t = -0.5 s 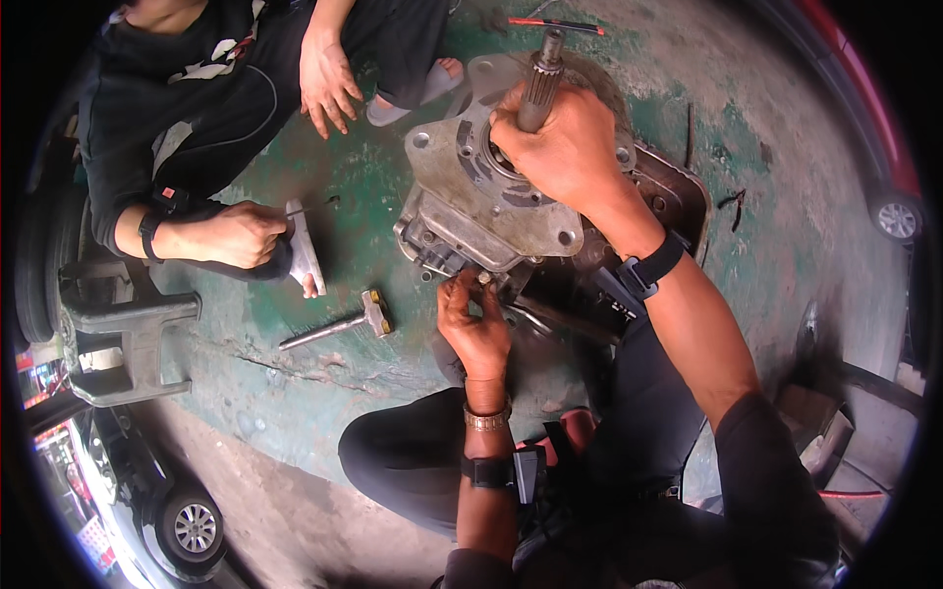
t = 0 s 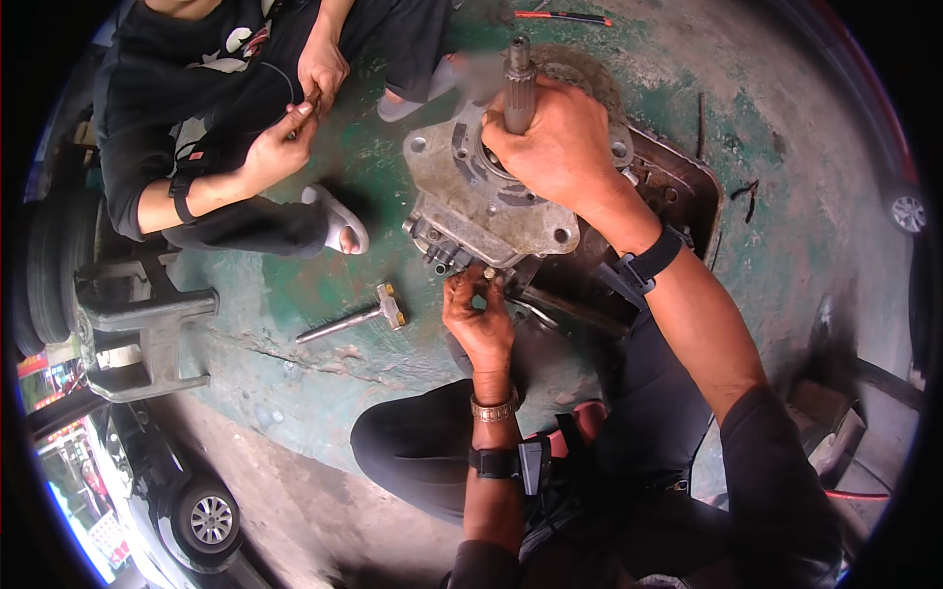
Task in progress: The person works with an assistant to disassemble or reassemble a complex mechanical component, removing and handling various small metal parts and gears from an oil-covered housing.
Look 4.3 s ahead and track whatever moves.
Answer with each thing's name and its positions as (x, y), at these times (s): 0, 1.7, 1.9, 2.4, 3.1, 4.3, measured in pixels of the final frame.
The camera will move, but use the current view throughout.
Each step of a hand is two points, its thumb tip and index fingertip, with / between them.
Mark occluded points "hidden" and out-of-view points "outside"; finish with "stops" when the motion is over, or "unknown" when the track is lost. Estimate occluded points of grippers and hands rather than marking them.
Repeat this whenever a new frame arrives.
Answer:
small metal bolt: (489, 274) (495, 269) (490, 269) (470, 273) (441, 304) hidden
left hand: (494, 280)/(484, 271) (503, 278)/(491, 267) (492, 276)/(485, 259) (482, 272)/(470, 267) (432, 309)/(430, 295) (483, 334)/(483, 329)
right hand: (493, 119)/(496, 112) (494, 112)/(510, 105) stops

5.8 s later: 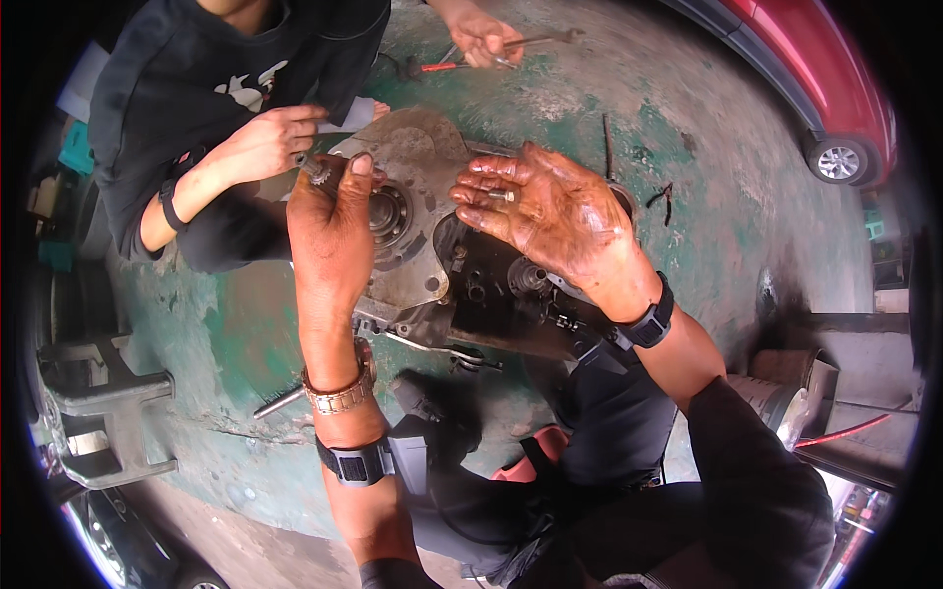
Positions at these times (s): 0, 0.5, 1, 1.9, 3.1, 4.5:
small metal bolt: (502, 194) (472, 257) (484, 183) (469, 151) hidden hidden
metal transmission housing with splined shaft: (401, 239) (397, 245) (401, 250) (404, 238) (408, 259) (404, 260)
left hand: (364, 158)/(367, 175) (376, 152)/(372, 163) (383, 166)/(373, 166) (381, 168)/(374, 166) (388, 139)/(375, 148) (385, 136)/(376, 152)
right hand: (537, 147)/(481, 164) (492, 259)/(456, 246) (468, 203)/(463, 158) (444, 166)/(441, 135) (374, 193)/(369, 175) (365, 195)/(379, 177)

